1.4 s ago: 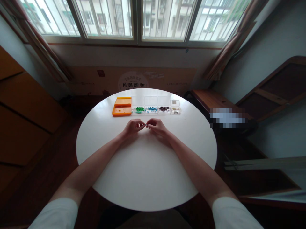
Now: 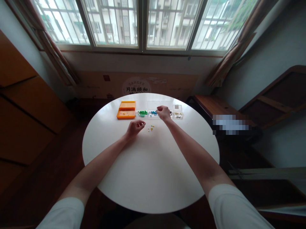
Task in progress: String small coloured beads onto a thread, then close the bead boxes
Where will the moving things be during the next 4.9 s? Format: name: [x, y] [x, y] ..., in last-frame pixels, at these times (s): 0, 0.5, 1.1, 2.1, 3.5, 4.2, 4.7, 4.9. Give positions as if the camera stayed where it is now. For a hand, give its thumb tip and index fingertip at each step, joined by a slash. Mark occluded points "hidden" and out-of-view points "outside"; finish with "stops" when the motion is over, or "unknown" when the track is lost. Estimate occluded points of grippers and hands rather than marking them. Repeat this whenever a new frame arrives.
left hand: [145, 124]/[145, 125] [146, 125]/[146, 126] [146, 125]/[146, 126] [149, 129]/[149, 129] stops
right hand: [157, 112]/[156, 109] [155, 127]/[153, 126] [155, 127]/[154, 127] [150, 128]/[150, 129] stops

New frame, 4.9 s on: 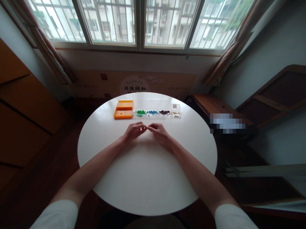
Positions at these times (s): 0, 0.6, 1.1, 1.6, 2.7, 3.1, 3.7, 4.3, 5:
thin beading thread: [147, 127] [147, 127] [147, 128] [147, 128] [146, 127] [138, 121] [129, 114] [134, 117] [137, 120]
small green bead: [148, 127] [148, 127] [148, 128] [148, 128] [146, 127] [142, 121] [135, 113] hidden hidden
left hand: [147, 129]/[146, 129] [146, 129]/[146, 129] [146, 129]/[146, 129] [146, 129]/[146, 130] [146, 129]/[147, 129] [138, 123]/[138, 123] [123, 114]/[123, 119] [133, 116]/[131, 123] [137, 119]/[135, 125]
right hand: [148, 128]/[148, 129] [148, 129]/[147, 129] [148, 129]/[147, 129] [148, 128]/[147, 129] [147, 129]/[147, 129] [147, 128]/[148, 128] [136, 114]/[135, 115] [150, 119]/[147, 118] [152, 127]/[150, 127]

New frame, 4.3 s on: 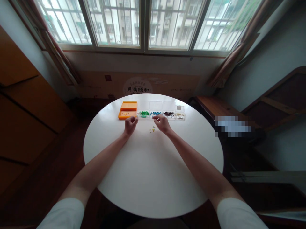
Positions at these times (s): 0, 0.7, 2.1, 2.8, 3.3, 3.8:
thin beading thread: [138, 118] [141, 121] [149, 127] stops
left hand: [137, 117]/[135, 123] [142, 120]/[139, 126] [150, 129]/[148, 129] stops
right hand: [155, 120]/[151, 119] [156, 128]/[154, 128] [152, 128]/[150, 128] stops

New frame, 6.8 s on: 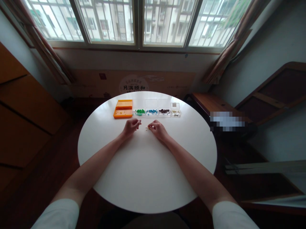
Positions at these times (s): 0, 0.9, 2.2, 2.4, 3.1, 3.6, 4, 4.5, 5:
thin beading thread: [141, 123] [144, 125] [145, 126] [145, 126] [145, 126] [145, 126] [145, 126] [136, 117] [119, 113]
left hand: [141, 121]/[141, 125] [144, 127]/[145, 127] [145, 127]/[145, 127] [144, 127]/[144, 127] [144, 127]/[144, 127] [144, 127]/[144, 127] [145, 127]/[144, 127] [135, 118]/[134, 118] [119, 112]/[118, 113]

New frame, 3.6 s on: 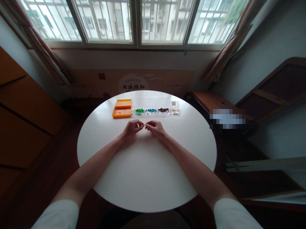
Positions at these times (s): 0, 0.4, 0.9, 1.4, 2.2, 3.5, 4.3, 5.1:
thin beading thread: [144, 125] [144, 125] [135, 117] [118, 113] [141, 122] [144, 125] stops
left hand: [144, 126]/[143, 127] [144, 126]/[144, 126] [134, 117]/[133, 117] [118, 112]/[117, 113] [141, 122]/[140, 125] [143, 127]/[144, 127] stops

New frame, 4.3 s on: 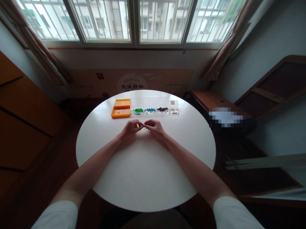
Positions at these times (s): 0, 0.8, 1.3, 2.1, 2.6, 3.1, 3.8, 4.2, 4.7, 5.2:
small coloured bead: [145, 125] [144, 125] [143, 126] [146, 114] hidden hidden hidden hidden hidden hidden
right hand: [144, 126]/[144, 124] [144, 126]/[144, 125] [144, 126]/[144, 127] [147, 114]/[144, 112] [149, 123]/[147, 123] [146, 123]/[145, 123] [143, 125]/[145, 124] [143, 124]/[143, 124] stops

